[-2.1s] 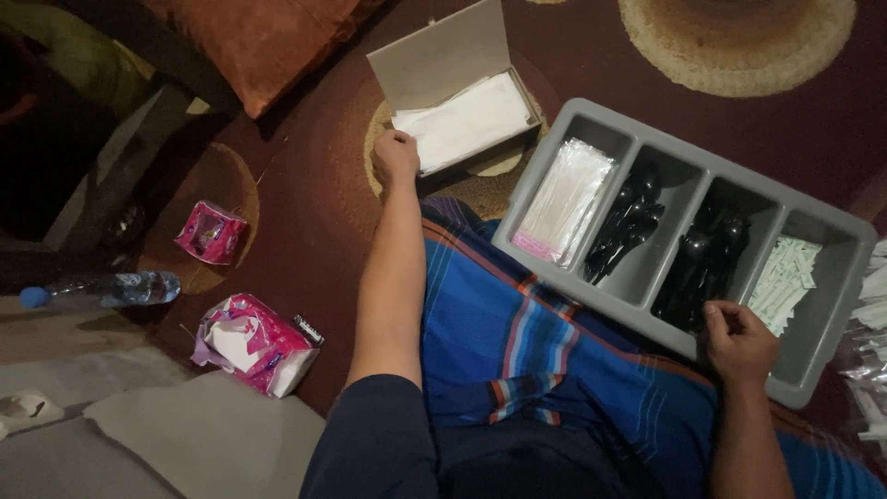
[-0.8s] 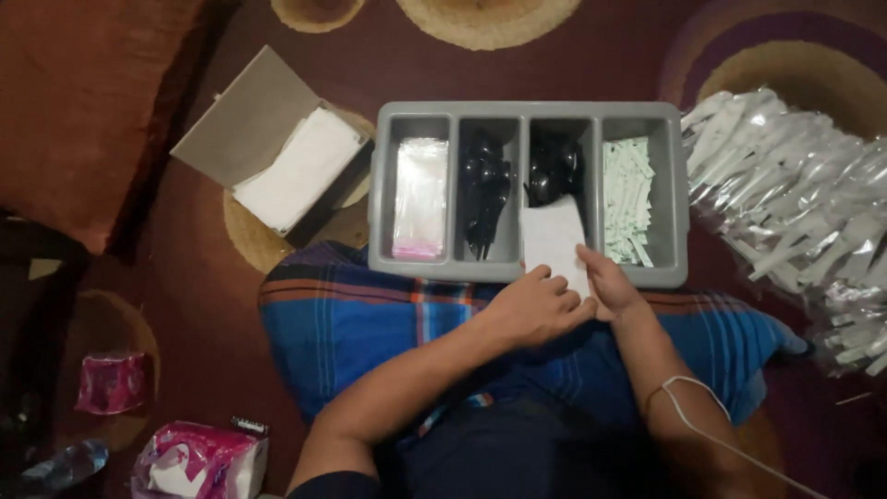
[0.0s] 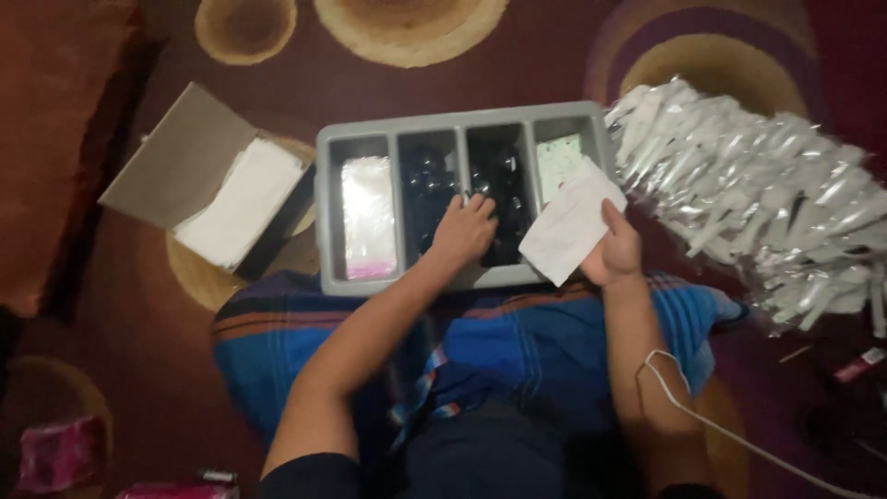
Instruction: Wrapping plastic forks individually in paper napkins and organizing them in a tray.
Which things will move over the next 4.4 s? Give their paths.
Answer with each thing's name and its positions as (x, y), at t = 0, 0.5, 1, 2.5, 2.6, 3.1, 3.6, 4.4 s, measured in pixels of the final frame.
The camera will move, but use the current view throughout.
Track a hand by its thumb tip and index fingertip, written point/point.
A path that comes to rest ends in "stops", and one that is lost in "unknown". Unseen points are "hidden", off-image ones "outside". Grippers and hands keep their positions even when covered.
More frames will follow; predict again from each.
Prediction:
white paper napkin: (571, 220) (576, 218) (530, 228) (506, 257) stops
black plastic fork: hidden hidden (498, 255) (504, 272) stops
left hand: (491, 225)/(490, 223) (473, 225)/(474, 219) (480, 276)/(491, 272) (483, 279)/(470, 255) (495, 287)/(483, 256) (500, 302)/(487, 287) (496, 296)/(486, 297) (495, 294)/(484, 298)
right hand: (604, 200)/(582, 184) (624, 196)/(599, 177) (568, 212)/(543, 191) (505, 260)/(505, 230) (506, 260)/(503, 232) (502, 256)/(499, 233) (514, 255)/(510, 236) (519, 253)/(517, 227)

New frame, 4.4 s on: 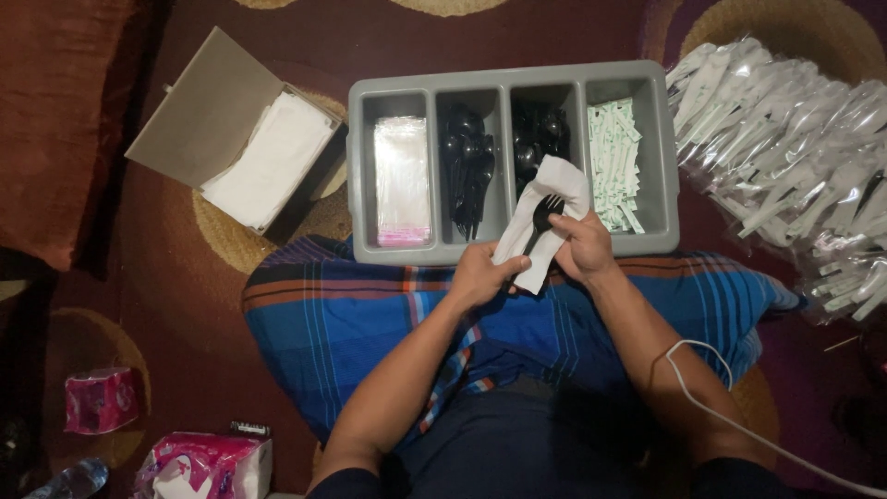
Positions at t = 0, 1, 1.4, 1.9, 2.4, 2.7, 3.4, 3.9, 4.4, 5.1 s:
white paper napkin: (542, 225) (536, 233) (533, 232) (533, 230) (530, 231) (534, 233) (534, 235) (535, 233) (535, 234) (525, 244)
black plastic fork: (535, 237) (533, 240) (529, 243) (526, 244) (524, 243) (530, 244) (530, 244) (532, 244) (534, 251) (522, 266)
left hand: (529, 262)/(516, 265) (527, 262)/(516, 260) (527, 259)/(517, 260) (524, 257)/(515, 258) (522, 256)/(513, 259) (525, 258)/(514, 262) (527, 260)/(516, 264) (528, 261)/(518, 263) (529, 263)/(511, 246) (510, 226)/(504, 209)
right hand: (554, 220)/(553, 191) (562, 208)/(558, 191) (554, 217)/(551, 208) (600, 214)/(570, 194) (551, 208)/(564, 185) (549, 205)/(561, 182) (538, 219)/(557, 185) (535, 219)/(559, 185) (536, 223)/(559, 183) (521, 239)/(539, 193)

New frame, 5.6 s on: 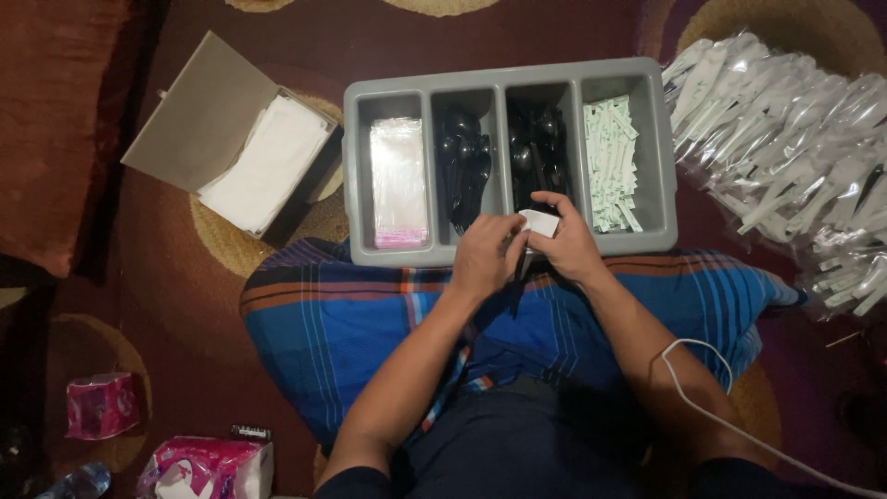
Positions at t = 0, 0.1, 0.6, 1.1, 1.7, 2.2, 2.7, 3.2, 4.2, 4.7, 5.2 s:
white paper napkin: (534, 236) (534, 235) (528, 239) (524, 242) (520, 247) (520, 239) (541, 251) (528, 254) stops
left hand: (526, 234)/(525, 218) (528, 232)/(524, 217) (519, 230)/(510, 216) (521, 236)/(511, 230) (519, 237)/(510, 235) (517, 231)/(507, 227) (534, 232)/(528, 228) (523, 233)/(515, 232) stops
right hand: (521, 239)/(536, 196) (520, 240)/(535, 195) (519, 243)/(532, 198) (515, 250)/(526, 202) (514, 255)/(520, 203) (536, 232)/(530, 209) (573, 217)/(546, 217) (540, 231)/(529, 225) (528, 241)/(532, 237) stops

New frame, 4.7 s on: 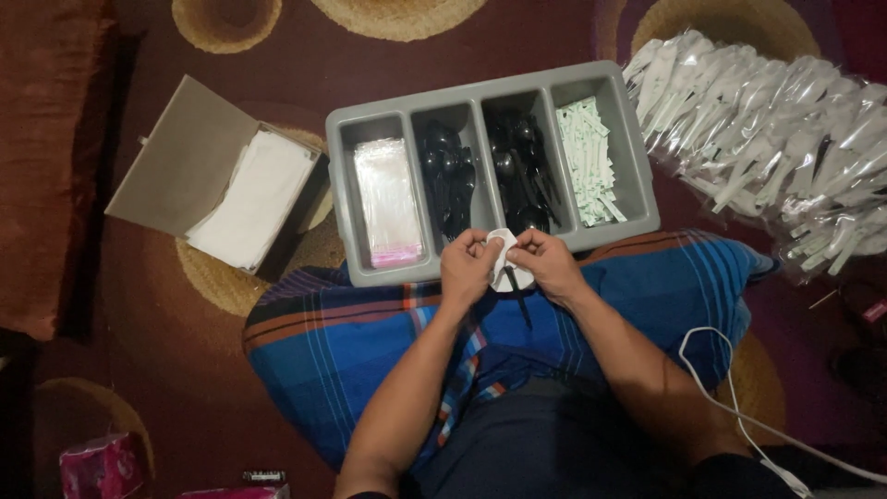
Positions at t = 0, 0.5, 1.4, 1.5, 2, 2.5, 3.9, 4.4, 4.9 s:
white paper napkin: (506, 262) (508, 263) (474, 238) (475, 239) (471, 237) (471, 236) (466, 240) (477, 253) (483, 259)
black plastic fork: (514, 283) (514, 283) (486, 254) (486, 254) (482, 251) (481, 250) (476, 251) (482, 261) (486, 265)
left hand: (500, 243)/(495, 244) (514, 249)/(498, 245) (453, 215)/(452, 216) (456, 217)/(452, 218) (448, 209)/(445, 213) (445, 209)/(442, 210) (450, 212)/(444, 211) (479, 221)/(471, 218) (486, 229)/(480, 225)
right hand: (506, 254)/(510, 249) (505, 254)/(511, 247) (508, 253)/(510, 238) (508, 254)/(510, 237) (509, 255)/(512, 232) (508, 256)/(510, 232) (492, 276)/(500, 276) (487, 300)/(495, 218) (488, 309)/(492, 223)

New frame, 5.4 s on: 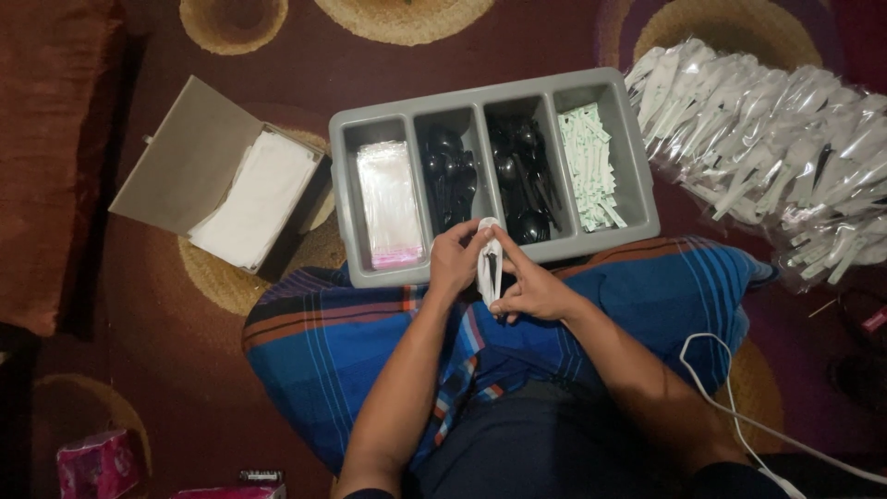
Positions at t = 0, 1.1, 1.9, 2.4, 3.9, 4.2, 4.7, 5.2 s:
white paper napkin: (489, 261) (528, 223) stops
black plastic fork: (492, 268) (528, 230) (527, 231) (530, 227) (531, 230) stops
left hand: (491, 231)/(485, 225) (500, 245)/(496, 231) (505, 245)/(497, 224) (496, 244)/(497, 232) (516, 261)/(521, 262) (520, 263)/(522, 265) (525, 264)/(523, 264) (515, 261)/(514, 241)
right hand: (495, 310)/(499, 225) (512, 262)/(563, 192) (513, 265)/(562, 189) (515, 258)/(566, 190) (517, 264)/(561, 196) (513, 266)/(556, 197) stops

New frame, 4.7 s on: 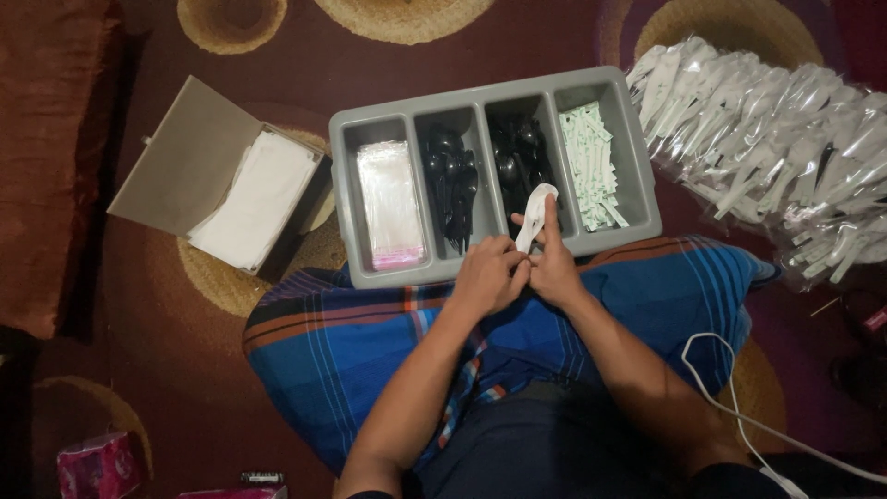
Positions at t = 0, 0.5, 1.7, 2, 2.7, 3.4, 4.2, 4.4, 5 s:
left hand: (527, 263)/(525, 263) (517, 260)/(516, 240) (520, 258)/(514, 247) (520, 259)/(517, 246) (513, 259)/(512, 239) (517, 259)/(517, 240) (520, 259)/(523, 253) (520, 259)/(523, 253) (515, 260)/(512, 254)
right hand: (518, 263)/(558, 194) (512, 263)/(559, 195) (526, 251)/(553, 197) (524, 244)/(559, 196) stops

